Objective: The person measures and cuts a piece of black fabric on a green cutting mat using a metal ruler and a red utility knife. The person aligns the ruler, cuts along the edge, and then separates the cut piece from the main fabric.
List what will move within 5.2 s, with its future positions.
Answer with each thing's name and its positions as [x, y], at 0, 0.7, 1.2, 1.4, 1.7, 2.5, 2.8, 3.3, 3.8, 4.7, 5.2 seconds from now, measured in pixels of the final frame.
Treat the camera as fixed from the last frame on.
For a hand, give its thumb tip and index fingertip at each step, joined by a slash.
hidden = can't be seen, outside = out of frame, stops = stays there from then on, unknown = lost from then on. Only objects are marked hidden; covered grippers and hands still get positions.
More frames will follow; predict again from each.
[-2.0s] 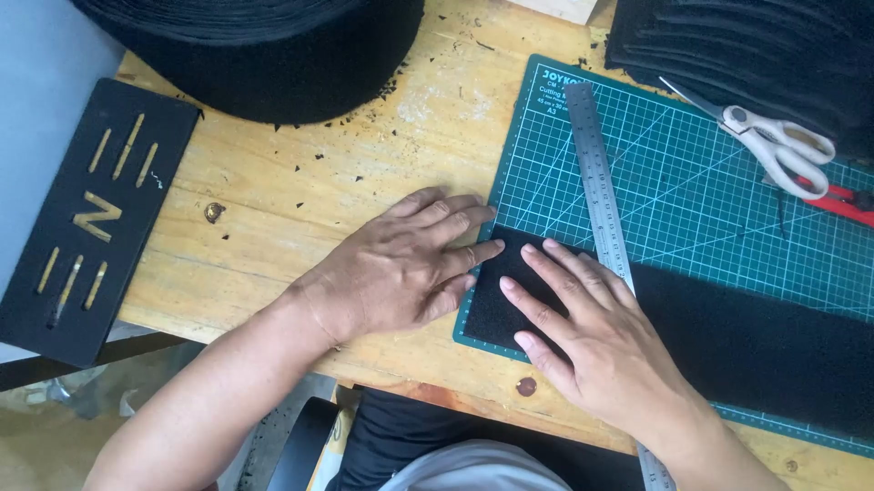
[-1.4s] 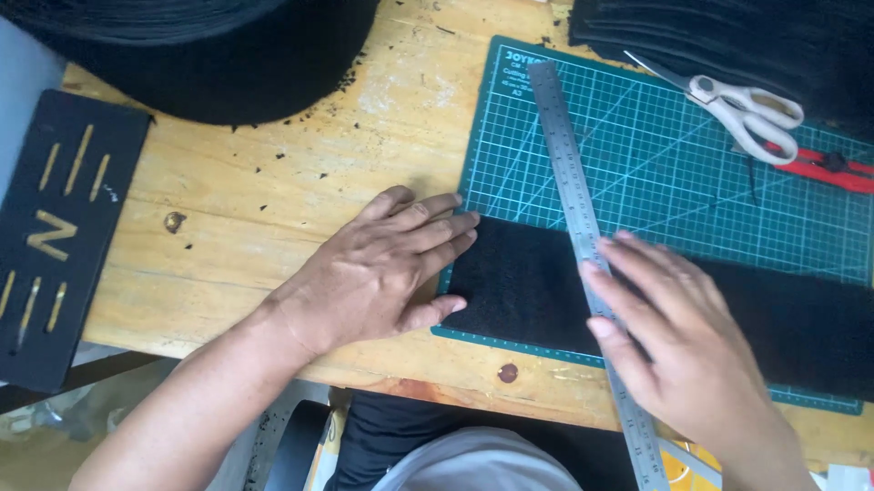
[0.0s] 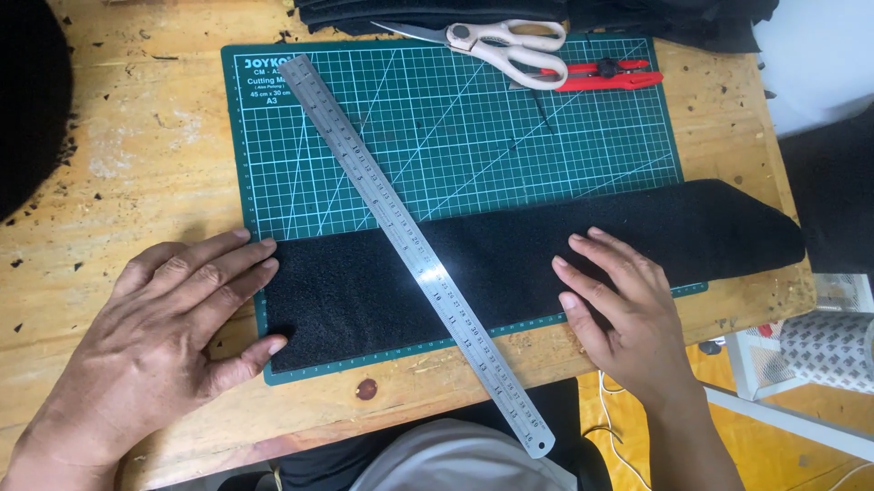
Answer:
left hand: [276, 350]/[274, 262] [275, 348]/[270, 265] [282, 351]/[269, 270] [278, 356]/[269, 266] [280, 351]/[270, 265] [279, 351]/[272, 267] [279, 355]/[273, 269] [272, 359]/[271, 268] [243, 321]/[267, 268] [299, 351]/[268, 261] [299, 347]/[264, 263]
right hand: [566, 300]/[553, 264] [562, 301]/[550, 265] [570, 296]/[561, 267] [576, 296]/[567, 264] [576, 292]/[570, 261] [578, 296]/[572, 264] [572, 293]/[560, 267] [568, 294]/[555, 264] [567, 295]/[554, 267] [578, 292]/[569, 257] [577, 290]/[568, 257]

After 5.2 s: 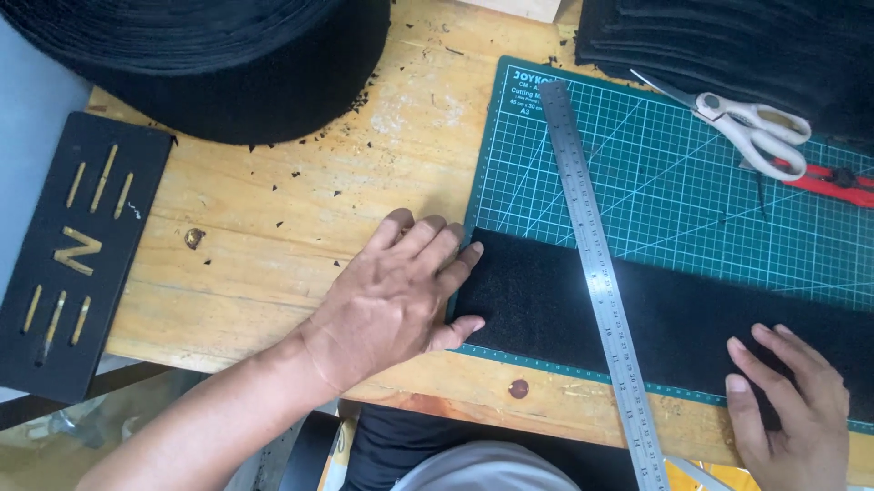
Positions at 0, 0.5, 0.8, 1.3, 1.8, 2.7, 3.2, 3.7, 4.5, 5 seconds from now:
left hand: [482, 328]/[475, 244] [486, 322]/[475, 263] [481, 325]/[513, 266] [471, 327]/[505, 267] [475, 319]/[509, 262] [487, 268]/[480, 268] [481, 316]/[507, 262] [480, 320]/[505, 263] stops
right hand: [734, 380]/[735, 345] [734, 381]/[732, 348] [735, 383]/[732, 347] [730, 367]/[737, 314] [727, 355]/[733, 309] [730, 358]/[741, 305] [724, 357]/[734, 313] [718, 366]/[732, 325] [724, 360]/[739, 317] [726, 358]/[741, 304]

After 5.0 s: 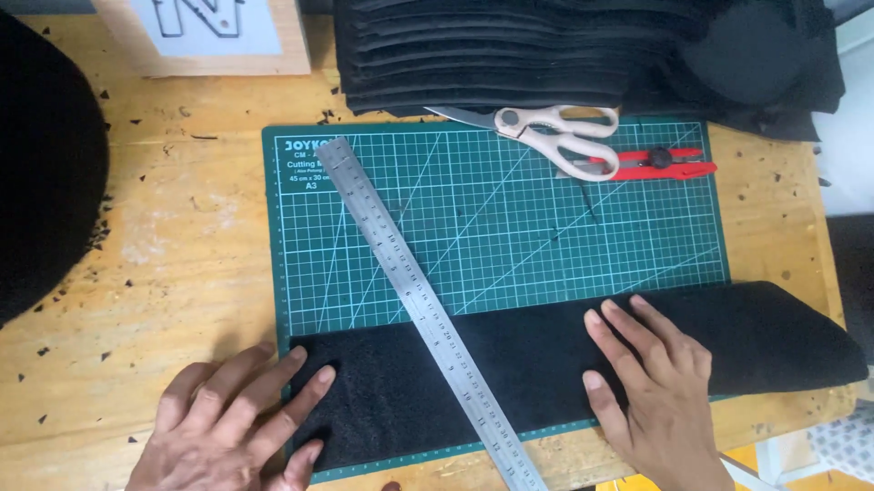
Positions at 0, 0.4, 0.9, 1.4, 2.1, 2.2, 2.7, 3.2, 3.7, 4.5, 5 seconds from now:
right hand: [590, 376]/[590, 318] [589, 375]/[587, 316] [588, 376]/[589, 320] [589, 371]/[593, 317] [603, 373]/[587, 318] stops

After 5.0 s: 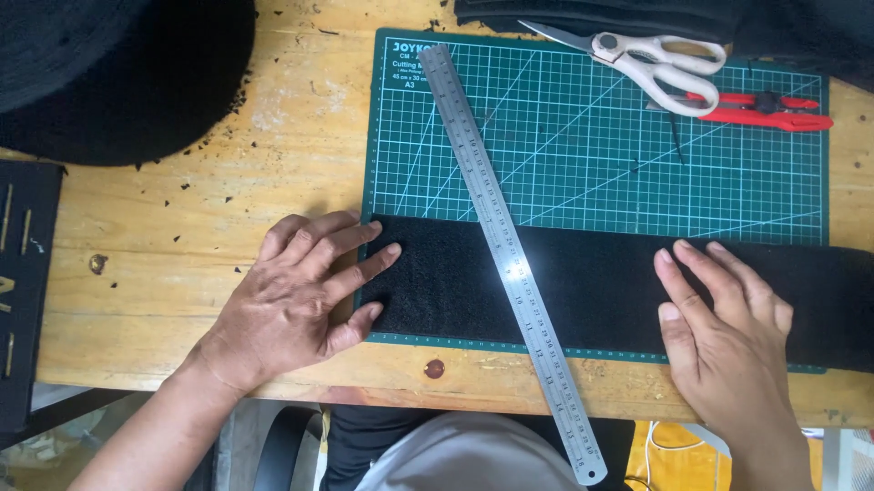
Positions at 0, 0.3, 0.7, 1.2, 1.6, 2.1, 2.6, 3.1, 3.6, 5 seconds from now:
left hand: [381, 308]/[397, 250] [379, 308]/[397, 251] [379, 308]/[397, 251] [383, 306]/[398, 250] [400, 297]/[403, 243] [447, 305]/[407, 264] [465, 315]/[440, 232] [466, 315]/[441, 232] [467, 313]/[442, 232] [544, 370]/[578, 300]
right hand: [667, 311]/[655, 260] [665, 314]/[656, 259] [665, 314]/[656, 259] [667, 309]/[654, 258] [669, 307]/[657, 255] [633, 311]/[659, 253] [638, 311]/[664, 251] [646, 306]/[666, 254] [652, 319]/[617, 255] [609, 315]/[617, 257]

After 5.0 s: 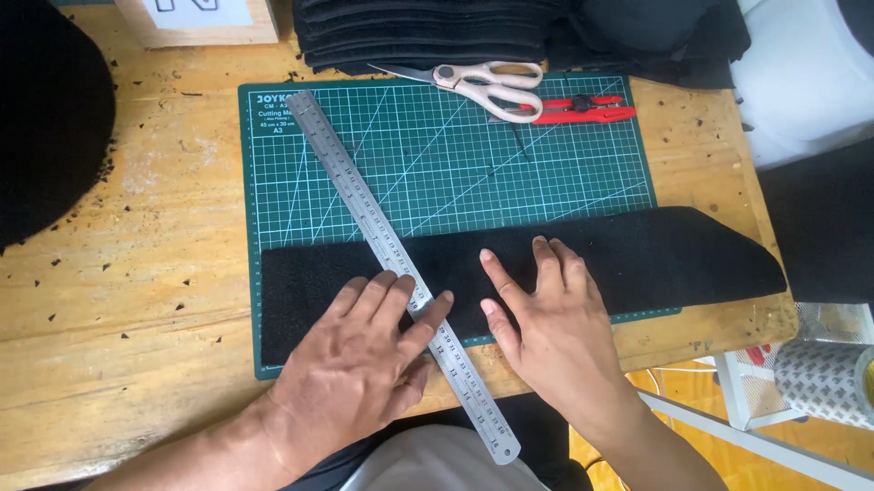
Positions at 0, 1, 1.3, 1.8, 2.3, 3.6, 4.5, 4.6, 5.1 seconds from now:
metal ruler: [397, 267] [446, 284] [470, 276] [459, 270] [457, 269] [456, 268] [469, 267] stops
left hand: [434, 367]/[450, 297] [492, 438]/[489, 434] [493, 412]/[485, 419] [492, 406]/[454, 296] [484, 409]/[445, 300] [435, 312]/[448, 284] [478, 339]/[465, 285] [483, 341]/[466, 284] [484, 338]/[468, 263]
right hand: [488, 305]/[484, 253] [488, 305]/[487, 253] [489, 306]/[487, 254] [488, 305]/[487, 254] [487, 305]/[487, 254] [500, 303]/[487, 250] [506, 311]/[491, 251] [506, 312]/[496, 249] [529, 303]/[526, 246]

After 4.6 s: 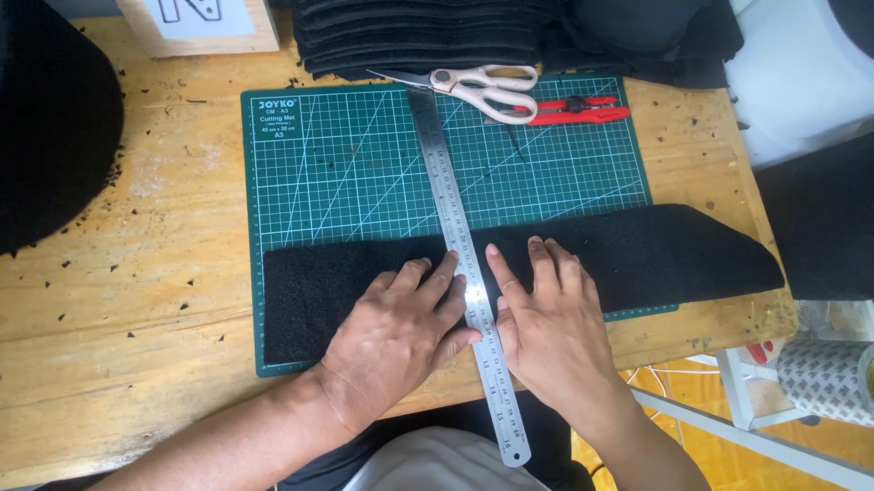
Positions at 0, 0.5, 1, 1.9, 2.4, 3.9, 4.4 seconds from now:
metal ruler: [466, 266] [468, 265] [471, 266] [474, 273] [477, 281] [495, 293] [496, 292]
left hand: [479, 339]/[463, 283] [481, 336]/[464, 262] [484, 335]/[470, 263] [485, 349]/[476, 281] [499, 344]/[469, 252] [496, 329]/[497, 258] [498, 328]/[499, 256]
right hand: [502, 310]/[492, 249] [525, 301]/[522, 245] [523, 298]/[522, 245] [522, 299]/[519, 245] stops

